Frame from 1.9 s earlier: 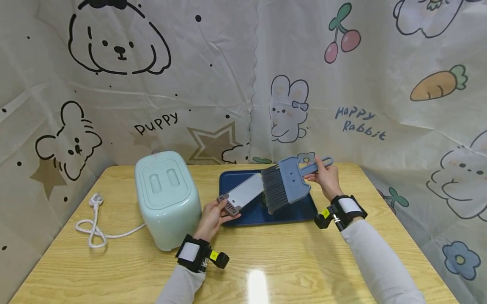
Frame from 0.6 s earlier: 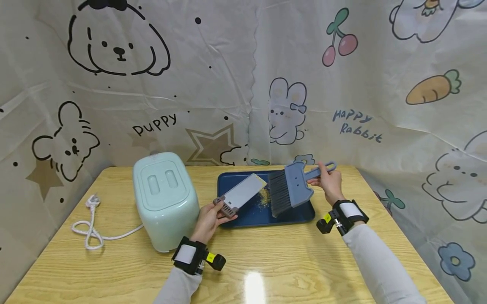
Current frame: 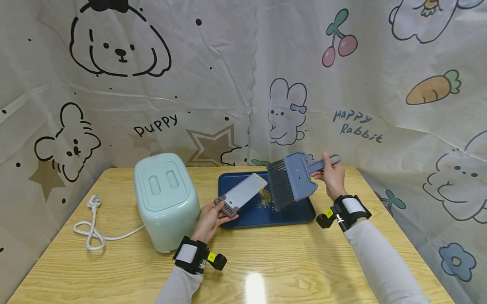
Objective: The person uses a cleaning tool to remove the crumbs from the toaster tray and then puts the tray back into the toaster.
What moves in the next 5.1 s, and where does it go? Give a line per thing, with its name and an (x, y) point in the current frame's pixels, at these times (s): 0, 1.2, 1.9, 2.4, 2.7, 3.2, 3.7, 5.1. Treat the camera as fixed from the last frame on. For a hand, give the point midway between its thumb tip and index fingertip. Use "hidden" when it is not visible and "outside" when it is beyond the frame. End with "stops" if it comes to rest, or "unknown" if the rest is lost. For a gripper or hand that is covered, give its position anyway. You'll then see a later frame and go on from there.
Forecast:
blue hand brush: (298, 177) (277, 185) (284, 179) (287, 179) (289, 180) (291, 182) (294, 184) (279, 184)
right hand: (312, 160) (288, 160) (297, 159) (300, 161) (303, 162) (306, 164) (308, 166) (292, 162)

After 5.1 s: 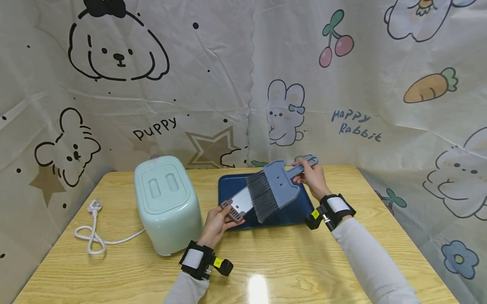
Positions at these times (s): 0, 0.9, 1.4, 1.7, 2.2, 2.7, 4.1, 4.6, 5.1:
blue hand brush: (279, 185) (287, 181) (290, 184) (292, 183) (295, 185) (296, 183) (277, 175) (288, 172) (295, 172)
right hand: (292, 163) (300, 163) (305, 167) (306, 167) (308, 169) (308, 165) (287, 162) (300, 162) (305, 163)

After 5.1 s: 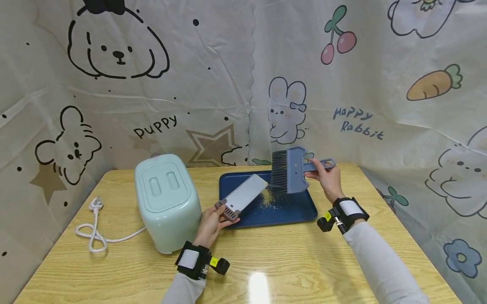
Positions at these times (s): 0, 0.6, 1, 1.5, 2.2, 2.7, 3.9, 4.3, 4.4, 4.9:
silver crumb tray with gray handle: (243, 195) (243, 198) (243, 199) (237, 208) (244, 201) (245, 198) stops
blue hand brush: (296, 171) (299, 170) (284, 174) (271, 188) (285, 180) (288, 176) (295, 180) (292, 181) (290, 184) (297, 185)
right hand: (307, 162) (312, 159) (299, 155) (277, 162) (295, 158) (302, 160) (310, 165) (306, 162) (303, 164) (310, 165)

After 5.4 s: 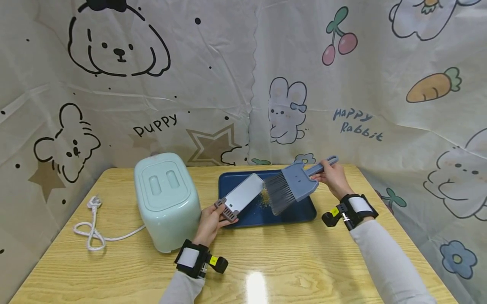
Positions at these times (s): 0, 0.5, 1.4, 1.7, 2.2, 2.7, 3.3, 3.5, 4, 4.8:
blue hand brush: (298, 182) (294, 187) (301, 190) (308, 186) (345, 198) (341, 199) (338, 198) (337, 198) stops
right hand: (310, 163) (304, 167) (314, 172) (326, 180) (358, 203) (346, 205) (342, 213) (341, 217) (338, 223) (338, 220)

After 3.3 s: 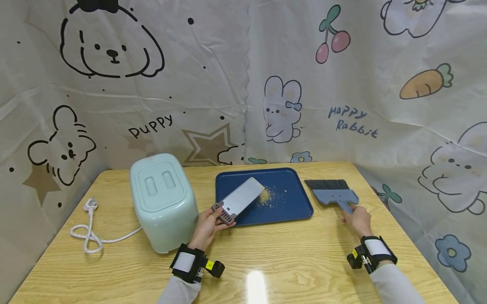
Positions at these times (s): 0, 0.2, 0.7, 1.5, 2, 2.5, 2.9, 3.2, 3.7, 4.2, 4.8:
silver crumb tray with gray handle: (240, 198) (240, 199) (240, 200) (241, 199) (247, 194) (254, 194) stops
left hand: (218, 204) (219, 204) (218, 204) (219, 204) (226, 200) (233, 201) (238, 204) (238, 205) (245, 209) (250, 211) (252, 213)
right hand: (338, 210) (337, 215) (334, 220) (334, 218) (296, 195) (262, 203) (249, 211) (247, 210) (254, 210) stops

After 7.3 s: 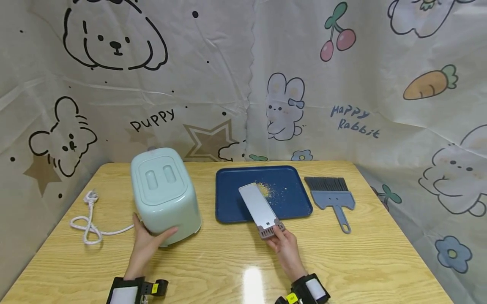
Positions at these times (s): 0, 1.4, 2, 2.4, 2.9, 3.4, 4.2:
silver crumb tray with gray handle: (259, 209) (216, 257) (209, 265) (205, 262) (198, 258) (197, 259) (192, 259)
left hand: (151, 216) (155, 211) (155, 211) (155, 211) (152, 211) (145, 203) (149, 204)
right hand: (267, 220) (230, 264) (224, 270) (218, 268) (209, 262) (208, 263) (199, 266)

